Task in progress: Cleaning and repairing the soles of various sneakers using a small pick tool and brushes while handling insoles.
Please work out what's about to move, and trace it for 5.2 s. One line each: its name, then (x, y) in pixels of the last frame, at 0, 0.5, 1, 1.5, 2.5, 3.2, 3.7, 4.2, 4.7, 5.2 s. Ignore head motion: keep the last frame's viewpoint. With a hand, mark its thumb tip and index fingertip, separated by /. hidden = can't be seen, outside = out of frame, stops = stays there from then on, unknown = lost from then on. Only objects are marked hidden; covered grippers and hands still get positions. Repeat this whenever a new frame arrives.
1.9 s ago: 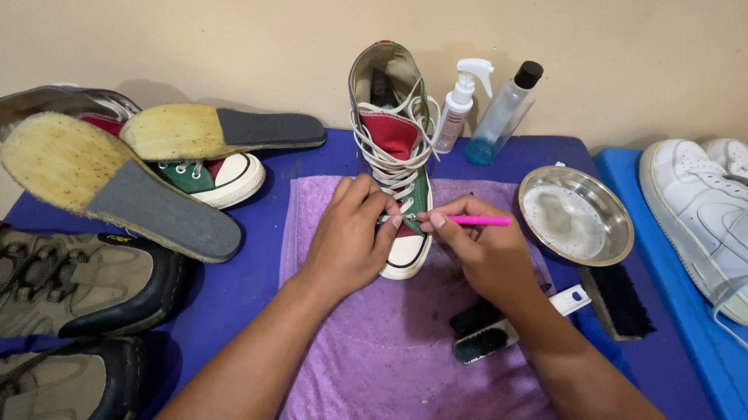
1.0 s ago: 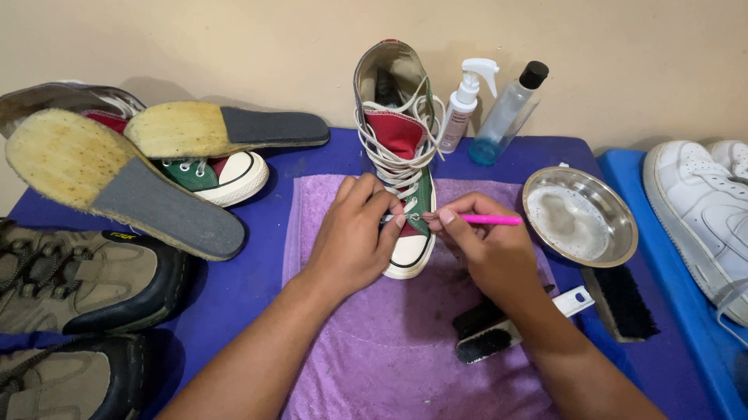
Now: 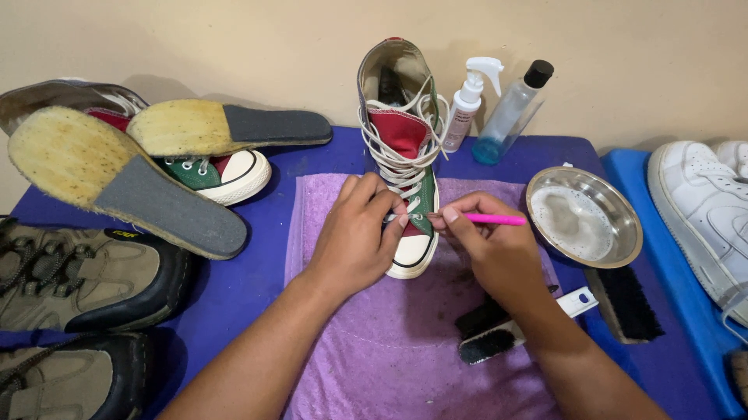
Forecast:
green, red and navy high-top sneaker: (401, 157) (402, 157) (400, 159) (378, 153) (398, 165) (402, 158) (409, 162) (412, 162) stops
pink-handled pick tool: (483, 218) (498, 213) (469, 221) (483, 226) (550, 235) (563, 205) (557, 205) (552, 205) (547, 209) (549, 211)
left hand: (404, 218)/(399, 217) (401, 213)/(397, 208) (408, 227)/(363, 159) (381, 216)/(359, 156) (392, 234)/(398, 176) (431, 250)/(393, 163) (432, 246)/(391, 165) (436, 250)/(390, 159) (435, 251)/(390, 164) (437, 252)/(392, 166)
right hand: (445, 208)/(439, 213) (465, 196)/(461, 198) (446, 221)/(447, 210) (443, 226)/(458, 225) (541, 220)/(510, 167) (506, 204)/(495, 204) (507, 198)/(487, 196) stops

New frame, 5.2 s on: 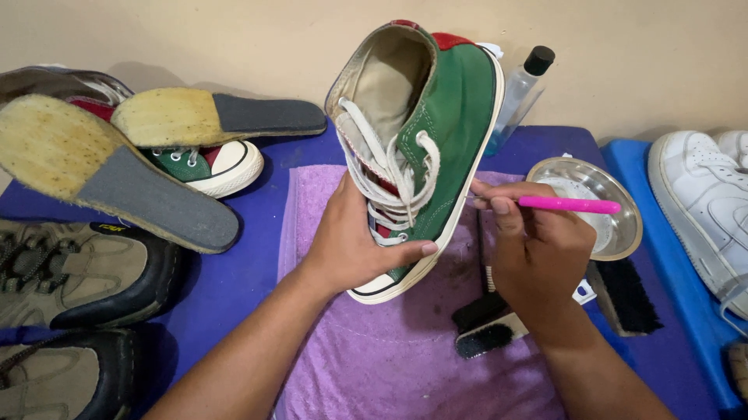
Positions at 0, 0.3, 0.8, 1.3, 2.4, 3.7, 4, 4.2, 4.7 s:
green, red and navy high-top sneaker: (413, 155) (414, 157) (395, 162) (398, 162) (393, 191) stops
pink-handled pick tool: (549, 203) (547, 203) (545, 241) (534, 271) (480, 238) (472, 244) (470, 247) (470, 247) (471, 255)
left hand: (434, 246)/(388, 157) (434, 246)/(387, 159) (395, 230)/(404, 182) (395, 229)/(409, 188) (316, 183)/(419, 182) (304, 206)/(355, 204) (306, 207)/(354, 206) stops
right hand: (502, 192)/(485, 191) (504, 190)/(485, 194) (493, 217)/(476, 211) (480, 240)/(465, 231) (429, 251)/(469, 166) (418, 261)/(463, 165) (418, 267)/(464, 172) (417, 267)/(463, 173) (417, 278)/(466, 184)

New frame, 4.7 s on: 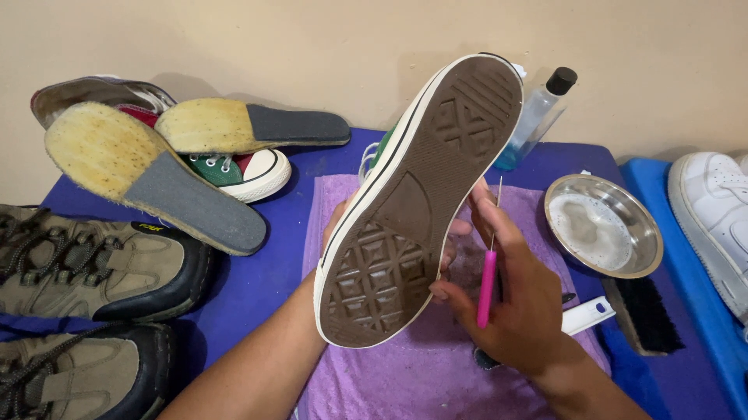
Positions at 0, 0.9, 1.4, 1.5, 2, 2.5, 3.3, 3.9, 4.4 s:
green, red and navy high-top sneaker: (415, 201) (419, 201) (416, 201) (417, 201) (415, 201) (383, 172) (382, 167) (359, 234) (359, 234)
pink-handled pick tool: (489, 268) (487, 288) (485, 283) (486, 283) (481, 277) (487, 234) (473, 242) stops
Converse insole with yellow and grey underside: (249, 125) (249, 125) (249, 125) (249, 125) (249, 125) (249, 125) (249, 125) (228, 127) (237, 93)
left hand: (324, 217)/(364, 218) (327, 222)/(359, 226) (330, 224)/(358, 228) (331, 224)/(358, 228) (362, 198)/(396, 208) (394, 214)/(416, 200) (410, 217)/(353, 188) (314, 150)/(290, 103) (290, 97)/(288, 104)
right hand: (434, 288)/(486, 199) (431, 309)/(488, 216) (428, 302)/(484, 211) (429, 302)/(483, 211) (426, 295)/(476, 210) (447, 243)/(482, 175) (445, 243)/(458, 194) (446, 243)/(457, 199) (456, 236)/(462, 200)

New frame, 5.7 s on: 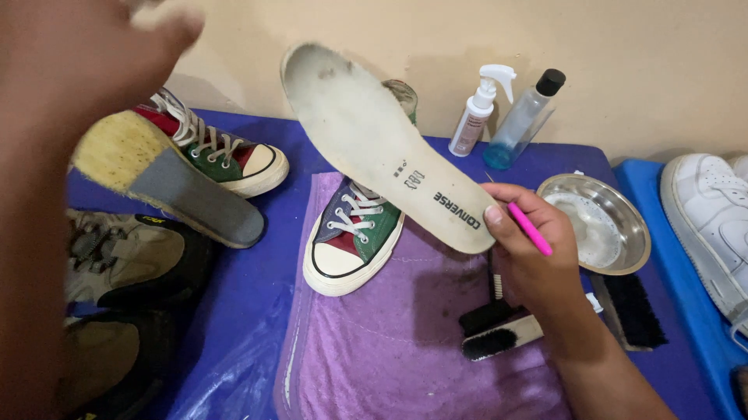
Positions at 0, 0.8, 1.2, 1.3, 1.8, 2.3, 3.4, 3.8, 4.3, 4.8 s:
pink-handled pick tool: (524, 222) (514, 226) (514, 223) (513, 223) (506, 223) (486, 222) (504, 251) (515, 242) (546, 231) (542, 229)
Converse insole with yellow and grey underside: (383, 149) (381, 145) (384, 144) (384, 144) (394, 125) (431, 120) (481, 181) (496, 180) (553, 164) (548, 168)
Converse insole with yellow and grey underside: (161, 177) (161, 183) (152, 178) (150, 175) (182, 173) (246, 132) (389, 225) (430, 241) (462, 208) (459, 209)
green, red and navy high-top sneaker: (199, 146) (199, 146) (199, 146) (199, 146) (199, 146) (199, 146) (199, 146) (199, 146) (146, 134) (143, 159)
left hand: (185, 55)/(145, 20) (154, 150)/(101, 117) (118, 118)/(70, 116) (107, 111)/(65, 106) (124, 104)/(163, 110) (152, 115)/(211, 52) (385, 146)/(377, 102) (419, 174)/(415, 129) (219, 182)/(249, 125) (241, 225)/(259, 156)
right hand: (488, 211)/(480, 191) (478, 213)/(470, 192) (479, 211)/(473, 190) (478, 211)/(472, 189) (471, 214)/(466, 185) (449, 234)/(450, 194) (459, 261)/(453, 217) (434, 250)/(447, 218) (469, 220)/(482, 197) (465, 216)/(479, 197)

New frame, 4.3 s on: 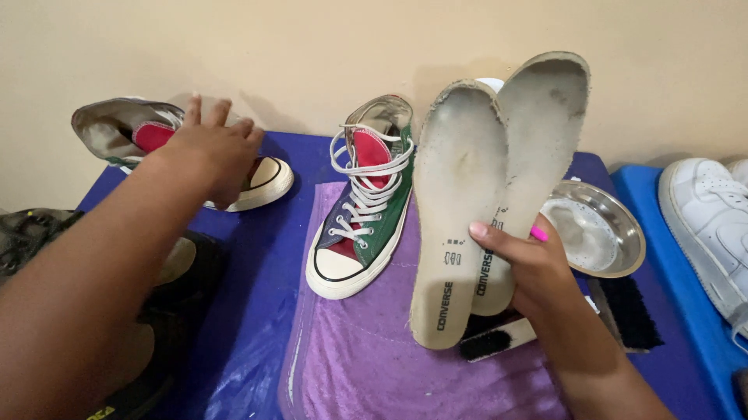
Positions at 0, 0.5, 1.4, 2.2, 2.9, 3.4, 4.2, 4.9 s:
green, red and navy high-top sneaker: (365, 204) (365, 204) (365, 207) (256, 122) (184, 117) stops
pink-handled pick tool: (538, 233) (534, 232) (535, 234) (531, 236) (524, 239) (536, 233) (530, 234) (499, 246)
Converse insole with yellow and grey underside: (532, 169) (528, 174) (531, 175) (525, 177) (514, 181) (521, 183) (512, 184) (493, 182)
Converse insole with yellow and grey underside: (456, 212) (453, 214) (452, 211) (445, 217) (438, 221) (321, 95) (245, 108) (227, 103)
green, red and navy high-top sneaker: (164, 149) (161, 172) (160, 189) stops
left hand: (230, 193)/(257, 139) (250, 234)/(266, 168) (376, 152)/(353, 136) (225, 68)/(204, 69) (427, 244)/(410, 228) (285, 111)/(290, 89) (253, 86)/(251, 91) (470, 284)/(434, 230)
right hand: (464, 224)/(477, 203) (460, 221)/(474, 202) (466, 224)/(479, 194) (468, 230)/(473, 193) (451, 226)/(464, 208) (482, 206)/(472, 197) (476, 210)/(462, 199) (470, 223)/(452, 205)

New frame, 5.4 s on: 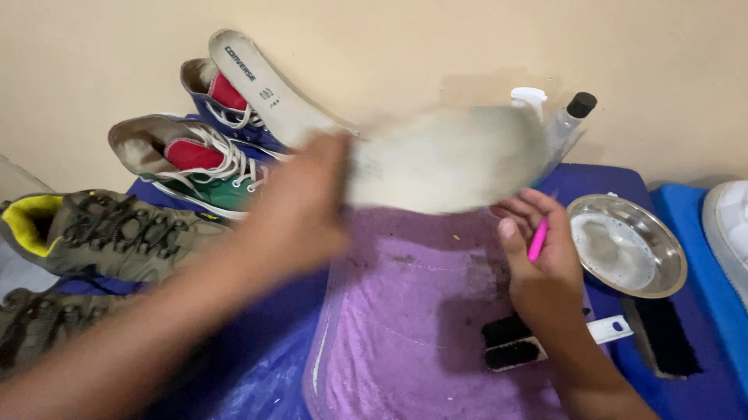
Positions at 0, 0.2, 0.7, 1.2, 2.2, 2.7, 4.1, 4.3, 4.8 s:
pink-handled pick tool: (539, 237) (527, 239) (492, 261) (491, 265) (514, 290) stops
Converse insole with yellow and grey underside: (432, 161) (243, 142) (248, 160) (190, 150) stops
small white and black sneaker with mustard lining: hidden hidden hidden hidden (708, 268) (682, 246) (388, 204) (383, 205) (390, 229)
small white and black sneaker with mustard lining: hidden hidden hidden hidden (674, 337) (682, 319) (457, 231) (448, 249) (455, 249)
left hand: (328, 223)/(343, 170) (160, 141)/(192, 89) (174, 164)/(220, 114) (181, 167)/(223, 111) (598, 272)/(641, 257) (617, 239)/(635, 234) (427, 270)/(389, 257) (428, 256)/(396, 226) (419, 249)/(406, 215)
right hand: (507, 226)/(524, 197) (490, 232)/(518, 195) (465, 251)/(470, 243) (486, 257)/(482, 249) (661, 308)/(705, 294) (594, 314)/(629, 336) (472, 300)/(471, 266) (544, 241)/(537, 231) (502, 289)/(488, 273)

